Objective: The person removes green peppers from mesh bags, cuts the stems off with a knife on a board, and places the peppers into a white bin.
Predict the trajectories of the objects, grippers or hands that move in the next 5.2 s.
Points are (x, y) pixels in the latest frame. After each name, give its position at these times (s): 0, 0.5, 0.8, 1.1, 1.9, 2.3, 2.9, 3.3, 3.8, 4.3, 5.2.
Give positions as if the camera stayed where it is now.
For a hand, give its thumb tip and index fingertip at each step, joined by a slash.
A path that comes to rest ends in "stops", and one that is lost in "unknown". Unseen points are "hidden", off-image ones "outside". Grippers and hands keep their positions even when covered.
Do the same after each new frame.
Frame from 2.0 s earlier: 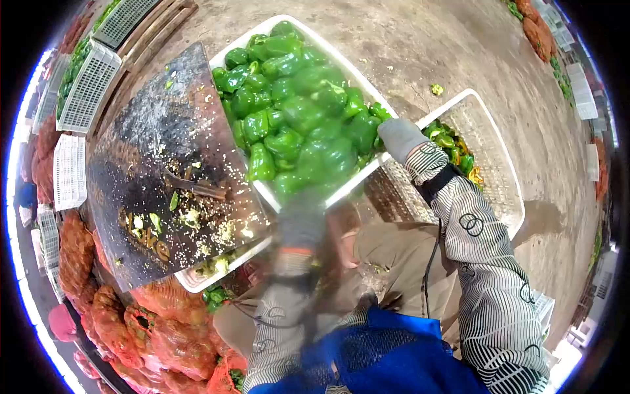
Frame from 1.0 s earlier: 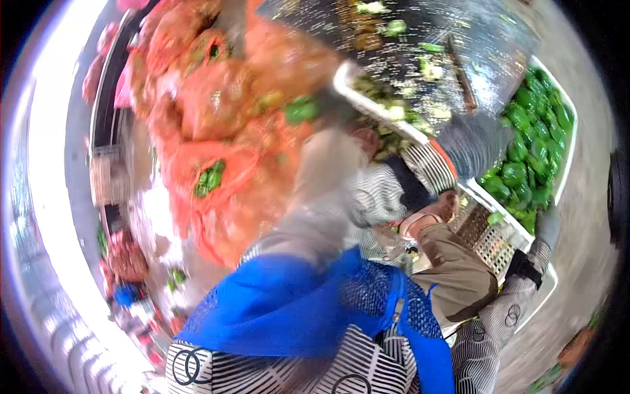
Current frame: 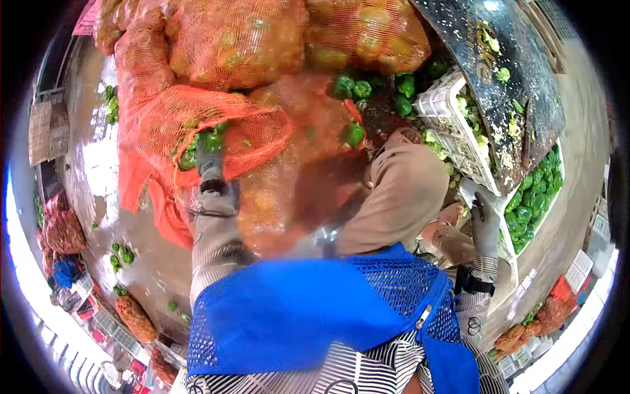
curved knife with wooden handle: (525, 135) (525, 135) (525, 135) (528, 127) (511, 133) (521, 146) (510, 129) (501, 160) (538, 135) (547, 157) (547, 157)
green bell pepper: (212, 139) (289, 137) (450, 97) (514, 126) (509, 113) (506, 104) (504, 103) (502, 106) (524, 98) (550, 164) (527, 128)
left hand: (227, 133)/(213, 123) (297, 143)/(274, 126) (450, 116)/(447, 76) (511, 132)/(517, 108) (510, 124)/(513, 98) (502, 108)/(512, 89) (501, 114)/(500, 89) (501, 109)/(501, 84) (527, 87)/(527, 87) (562, 174)/(558, 155) (539, 105)/(536, 109)
right hand: (478, 205)/(479, 191) (476, 195)/(477, 177) (524, 181)/(530, 171) (529, 156)/(536, 148) (513, 152)/(518, 145) (529, 162)/(525, 158) (512, 142)/(511, 140) (499, 179)/(503, 174) (533, 153)/(541, 146) (542, 174)/(551, 153) (530, 160)/(539, 146)

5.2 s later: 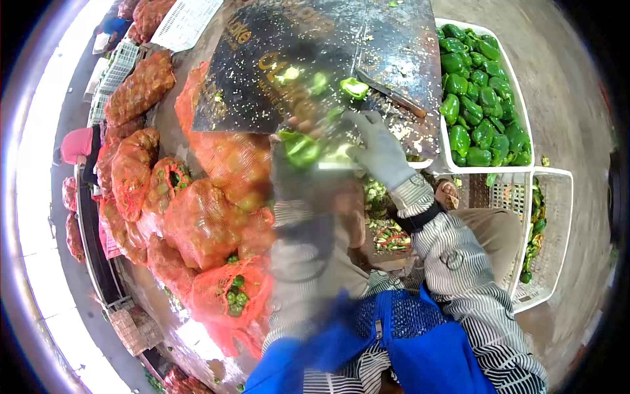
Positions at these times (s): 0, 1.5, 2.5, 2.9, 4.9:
curved knife with wooden handle: (391, 94) (366, 71) (379, 78) (384, 81) (379, 90)
green bell pepper: (300, 148) (385, 90) (415, 107) (415, 111) hidden
left hand: (272, 131)/(294, 118) (391, 99)/(380, 78) (412, 121)/(409, 109) (411, 117)/(405, 101) (426, 163)/(430, 151)
right hand: (352, 145)/(350, 117) (376, 67)/(367, 70) (416, 73)/(408, 76) (416, 79)/(409, 85) (550, 219)/(552, 209)

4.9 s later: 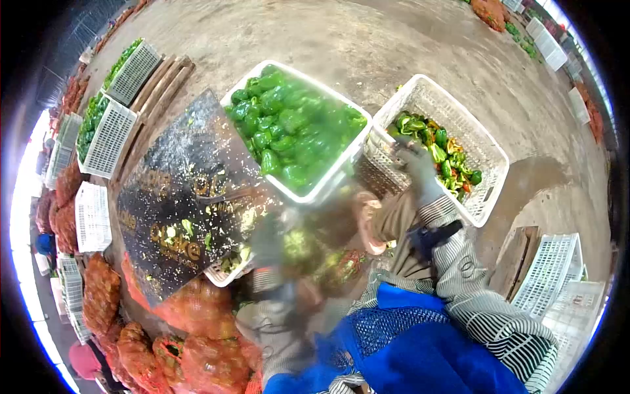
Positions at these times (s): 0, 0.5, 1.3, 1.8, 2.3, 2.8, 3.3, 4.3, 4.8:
white bin full of green peppers: (295, 128) (295, 128) (295, 131) (295, 126) (294, 131) (282, 111) (266, 98) (263, 93) (263, 93)
green bell pepper: hidden hidden hidden hidden hidden hidden hidden (241, 312) (263, 326)
left hand: (275, 221)/(271, 211) (323, 190)/(320, 191) (313, 187)/(314, 193) (315, 194)/(307, 196) (309, 177)/(305, 186) (305, 154)/(306, 163) (233, 185)/(220, 182) (245, 321)/(235, 319) (265, 324)/(255, 327)
right hand: (396, 149)/(393, 138) (348, 167)/(349, 162) (346, 168)/(346, 166) (346, 160)/(343, 155) (338, 142)/(358, 138) (321, 102)/(335, 100) (274, 139)/(274, 126) (242, 203)/(230, 192) (234, 195)/(222, 184)

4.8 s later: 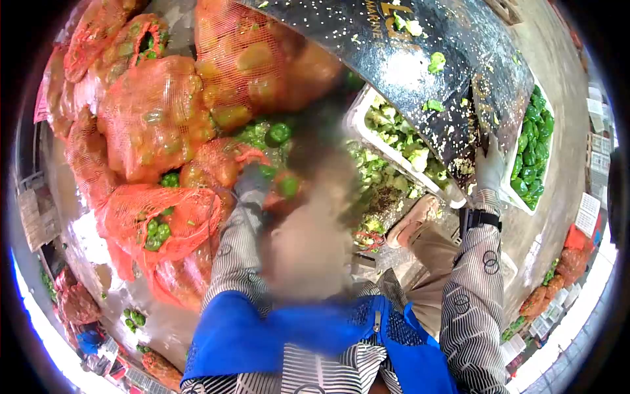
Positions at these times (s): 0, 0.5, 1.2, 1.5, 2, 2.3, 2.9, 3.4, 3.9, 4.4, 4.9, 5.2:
curved knife with wooden handle: (480, 118) (477, 121) (451, 117) (439, 120) (446, 119) (447, 118) (444, 115) (430, 113) (418, 110) (458, 111) (461, 106) (446, 116)
green bell pepper: (265, 172) (424, 95) (430, 92) (444, 91) (465, 97) stops
green bell pepper: (287, 185) (287, 185) (287, 185) (287, 185) (287, 185) (295, 180) (381, 89) (416, 80) (416, 77) (448, 68) stops
green bell pepper: hidden hidden hidden hidden hidden hidden hidden hidden hidden (308, 128) (310, 131) (463, 89)
left hand: (272, 176)/(256, 160) (422, 111)/(426, 72) (430, 105)/(429, 78) (440, 92)/(436, 64) (277, 130)/(266, 118) (318, 178)/(305, 165) (385, 105)/(379, 71) (429, 71)/(417, 55) (426, 68)/(417, 58) (306, 64)/(301, 58) (310, 137)/(295, 122) (427, 95)/(415, 58)
right hand: (482, 148)/(492, 131) (476, 154)/(483, 141) (449, 147)/(459, 136) (442, 144)/(448, 131) (442, 142)/(442, 140) (442, 140)/(441, 136) (443, 147)/(448, 136) (422, 132)/(431, 132) (410, 134)/(419, 126) (451, 137)/(449, 133) (451, 135)/(450, 130) (446, 140)/(450, 134)

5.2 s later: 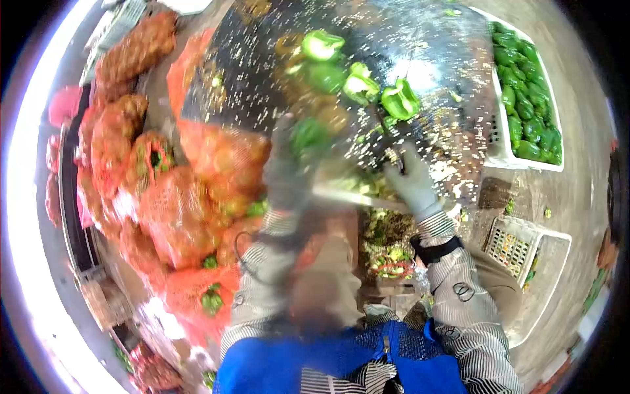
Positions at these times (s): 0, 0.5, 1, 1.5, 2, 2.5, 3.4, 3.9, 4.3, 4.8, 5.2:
curved knife with wooden handle: (384, 135) (345, 151) (328, 137) (369, 135) (375, 127) (373, 128) (332, 144) (366, 143) (375, 134) (376, 132) (363, 157)
green bell pepper: (309, 137) (327, 118) (316, 115) (338, 80) stops
green bell pepper: hidden hidden hidden hidden hidden (277, 188) (308, 125) (306, 87) stops
green bell pepper: hidden hidden hidden hidden hidden hidden hidden hidden hidden (293, 206) (306, 145)
left hand: (318, 146)/(293, 119) (318, 109)/(305, 103) (315, 110)/(301, 100) (288, 81)/(284, 74) (310, 194)/(304, 190) (287, 194)/(264, 180) (314, 139)/(292, 116) (289, 97)/(277, 77) (279, 191)/(272, 185) (296, 200)/(278, 191) (310, 157)/(285, 127)
right hand: (391, 161)/(397, 150) (348, 177)/(359, 170) (323, 156)/(333, 150) (375, 170)/(380, 157) (381, 160)/(380, 154) (381, 163)/(384, 153) (334, 172)/(343, 157) (383, 176)/(389, 156) (383, 166)/(382, 159) (384, 166)/(384, 158) (375, 175)/(382, 162)

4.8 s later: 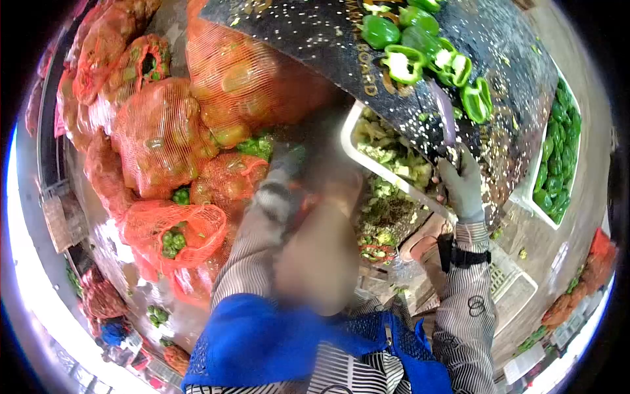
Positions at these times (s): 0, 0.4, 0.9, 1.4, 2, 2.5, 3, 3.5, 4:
curved knife with wooden handle: (447, 120) (430, 141) (421, 133) (426, 142) (463, 109) (462, 110) (448, 150) (441, 124) (447, 173)
green bell pepper: (294, 155) (371, 98) (396, 90) (400, 60) (457, 95) stops
green bell pepper: hidden hidden hidden hidden hidden (308, 131) (438, 93) (415, 88) (405, 82)
left hand: (303, 149)/(284, 133) (379, 116)/(360, 66) (392, 97)/(393, 70) (398, 43)/(384, 23) (322, 122)/(319, 110) (316, 137)/(295, 115) (444, 124)/(434, 50) (397, 109)/(398, 61) (402, 89)/(385, 58)
right hand: (442, 158)/(442, 150) (434, 166)/(442, 154) (403, 158)/(410, 151) (420, 165)/(426, 152) (453, 151)/(452, 140) (454, 153)/(456, 140) (445, 167)/(450, 149) (431, 152)/(443, 134) (449, 202)/(463, 180)

